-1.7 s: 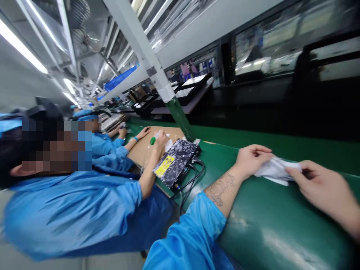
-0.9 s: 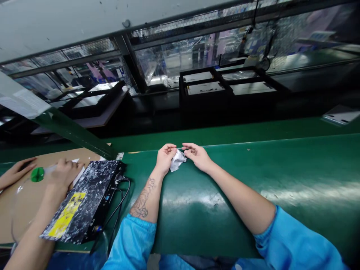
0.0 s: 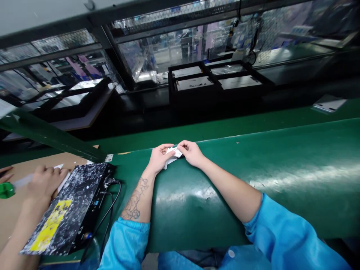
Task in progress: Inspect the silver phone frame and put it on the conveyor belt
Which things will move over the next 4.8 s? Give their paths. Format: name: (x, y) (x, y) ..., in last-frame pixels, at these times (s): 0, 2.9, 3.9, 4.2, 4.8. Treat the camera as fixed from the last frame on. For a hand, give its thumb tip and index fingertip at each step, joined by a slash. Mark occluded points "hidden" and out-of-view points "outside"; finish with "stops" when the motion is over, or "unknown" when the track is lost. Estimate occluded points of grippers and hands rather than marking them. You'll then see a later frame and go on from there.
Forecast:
silver phone frame: hidden outside (202, 163) (199, 161) (199, 160)
left hand: (176, 153)/(173, 147) (181, 158)/(180, 158) (174, 155)/(174, 155) stops
right hand: (176, 148)/(178, 151) (356, 252)/(353, 229) (220, 172)/(217, 145) (219, 170)/(218, 144) (219, 169)/(219, 144)

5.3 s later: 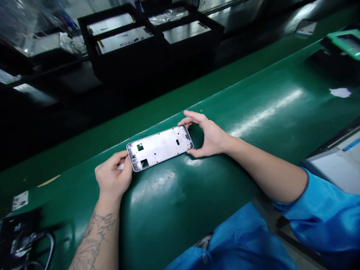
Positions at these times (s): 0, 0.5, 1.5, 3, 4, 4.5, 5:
silver phone frame: (160, 148) (157, 158) (162, 162) (161, 162) (156, 158) (152, 160) (151, 160)
left hand: (128, 156)/(130, 152) (135, 160)/(122, 176) (129, 164)/(123, 175) (133, 163)/(126, 173) (136, 162)/(125, 174) (141, 161)/(124, 176) (142, 161)/(124, 177)
right hand: (188, 150)/(183, 113) (189, 157)/(189, 115) (194, 160)/(190, 112) (194, 166)/(190, 114) (195, 169)/(201, 109) (190, 161)/(202, 130) (190, 160)/(197, 131)

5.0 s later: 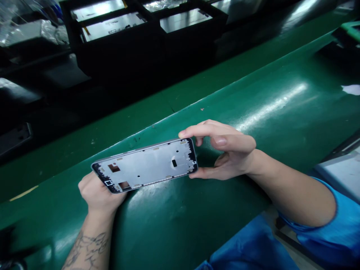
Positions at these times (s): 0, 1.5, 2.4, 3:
silver phone frame: (146, 165) (174, 97) (193, 88) (193, 88)
silver phone frame: (15, 138) hidden (45, 128) (247, 151)
right hand: (191, 173)/(204, 142) (192, 110)/(190, 89) (63, 130)/(37, 96) (245, 156)/(264, 119)

